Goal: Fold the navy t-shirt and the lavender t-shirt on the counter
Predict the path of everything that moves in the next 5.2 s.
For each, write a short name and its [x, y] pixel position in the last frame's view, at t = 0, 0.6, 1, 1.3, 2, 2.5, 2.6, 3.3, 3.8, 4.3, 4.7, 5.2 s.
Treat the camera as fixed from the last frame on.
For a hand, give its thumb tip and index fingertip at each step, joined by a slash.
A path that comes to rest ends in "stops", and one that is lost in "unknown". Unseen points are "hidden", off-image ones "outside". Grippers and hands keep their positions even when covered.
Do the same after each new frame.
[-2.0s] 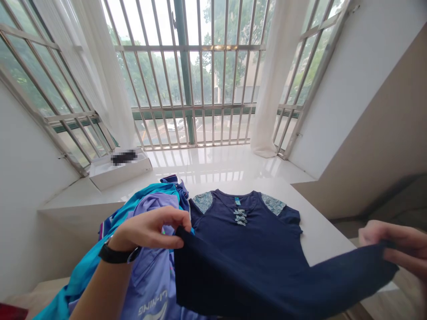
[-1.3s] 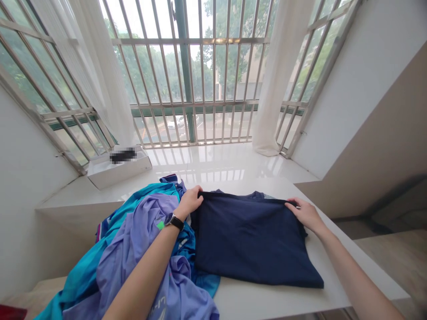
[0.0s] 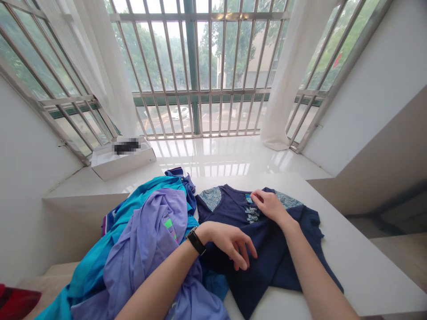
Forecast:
navy t-shirt: [266, 242] [266, 242] [267, 239] [270, 234] [274, 231] stops
left hand: [247, 272]/[258, 262] [196, 200]/[201, 194] [203, 196]/[198, 192] [212, 198]/[204, 195] [220, 196]/[211, 190] [218, 199]/[219, 188] [217, 198]/[218, 188] [218, 193]/[210, 188] [217, 194]/[217, 183] [219, 192]/[219, 178] [225, 193]/[224, 176] [224, 195]/[229, 184]
right hand: [252, 195]/[251, 199] [219, 198]/[219, 200] [212, 201]/[212, 201] [216, 196]/[217, 190] [226, 189]/[224, 185] [228, 190]/[227, 189] [227, 192]/[227, 187] [222, 196]/[226, 184] [225, 194]/[226, 185] [225, 193]/[225, 185] [227, 185]/[226, 185] [228, 188]/[229, 182]

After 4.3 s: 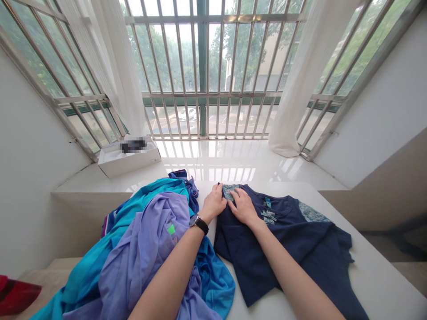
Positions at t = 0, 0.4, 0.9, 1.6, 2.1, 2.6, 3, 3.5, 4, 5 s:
left hand: [223, 199]/[224, 184] [229, 201]/[229, 183] [228, 202]/[235, 190] [231, 208]/[233, 199] [233, 209]/[231, 195] [234, 210]/[231, 195] [234, 210]/[230, 194] [225, 201]/[225, 190] [231, 208]/[228, 194] [234, 213]/[229, 197]
right hand: [230, 200]/[230, 192] [233, 193]/[231, 192] [233, 195]/[235, 188] [235, 195]/[232, 194] [235, 197]/[233, 194] [235, 198]/[232, 194] [233, 199]/[233, 194] [232, 199]/[232, 194] [235, 197]/[234, 191] [240, 206]/[240, 196]

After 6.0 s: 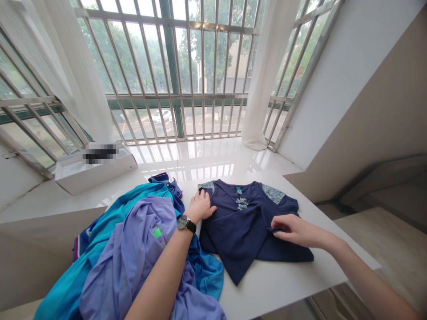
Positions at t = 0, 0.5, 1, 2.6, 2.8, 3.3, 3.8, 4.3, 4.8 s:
right hand: [277, 231]/[277, 232] [290, 196]/[295, 199] [285, 202]/[289, 202] [289, 207]/[296, 213] [290, 205]/[300, 213] [288, 215]/[291, 213] [295, 210]/[295, 213] [296, 209]/[298, 210] [280, 208]/[280, 206]

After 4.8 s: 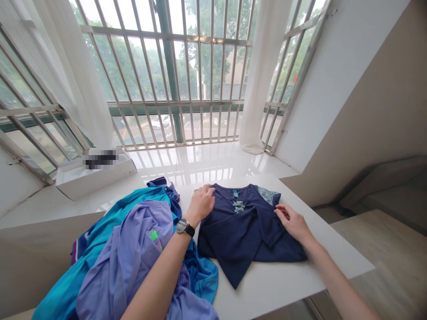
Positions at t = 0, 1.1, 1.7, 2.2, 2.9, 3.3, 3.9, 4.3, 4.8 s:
left hand: [213, 196]/[215, 190] [282, 208]/[282, 199] [278, 203]/[276, 201] [275, 207]/[279, 204] [284, 214]/[293, 213] [280, 218]/[281, 216] [280, 215]/[281, 215] [273, 201]/[272, 205] [240, 240]/[239, 234]
right hand: [275, 210]/[275, 208] [281, 187]/[279, 189] [275, 194]/[273, 194] [276, 190]/[277, 194] [276, 192]/[275, 194] [276, 191]/[275, 193] [275, 189]/[276, 191] [272, 195]/[272, 197] [285, 228]/[280, 227]

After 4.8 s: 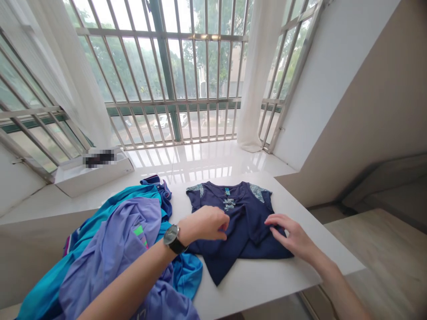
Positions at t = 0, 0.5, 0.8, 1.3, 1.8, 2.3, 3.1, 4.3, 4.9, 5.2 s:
navy t-shirt: [235, 224] [230, 225] [229, 226] [232, 228] [236, 220] [236, 220] [236, 217] stops
left hand: [225, 237]/[224, 231] [218, 283]/[220, 272] [212, 260]/[215, 262] [175, 209]/[177, 212] [192, 187]/[190, 188] [193, 192]/[196, 188] [194, 202]/[194, 196] [199, 235]/[200, 223] [192, 237]/[193, 220] [194, 234]/[191, 222]
right hand: [272, 226]/[267, 225] [261, 241]/[255, 240] [276, 228]/[273, 224] [317, 207]/[315, 204] [269, 190]/[269, 192] [264, 190]/[269, 197] [264, 193]/[271, 198] [264, 201]/[277, 208] stops

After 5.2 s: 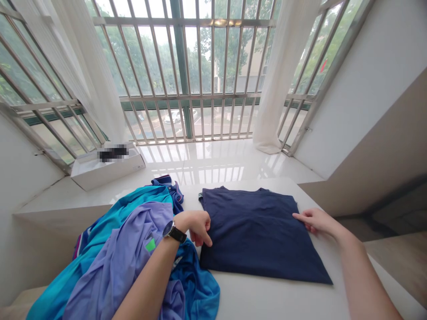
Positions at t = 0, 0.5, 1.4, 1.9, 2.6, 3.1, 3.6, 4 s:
left hand: [209, 249]/[205, 233] [202, 192]/[201, 194] [206, 193]/[209, 192] [205, 199]/[208, 187] [208, 193]/[210, 189] [242, 219]/[237, 200] [228, 210]/[219, 194] [204, 195]/[203, 190]
right hand: [290, 215]/[308, 226] [289, 201]/[294, 202] [291, 200]/[290, 198] [288, 203]/[286, 198] [287, 204]/[285, 199] [245, 212]/[244, 198] [255, 207]/[263, 194] [254, 203]/[263, 193]

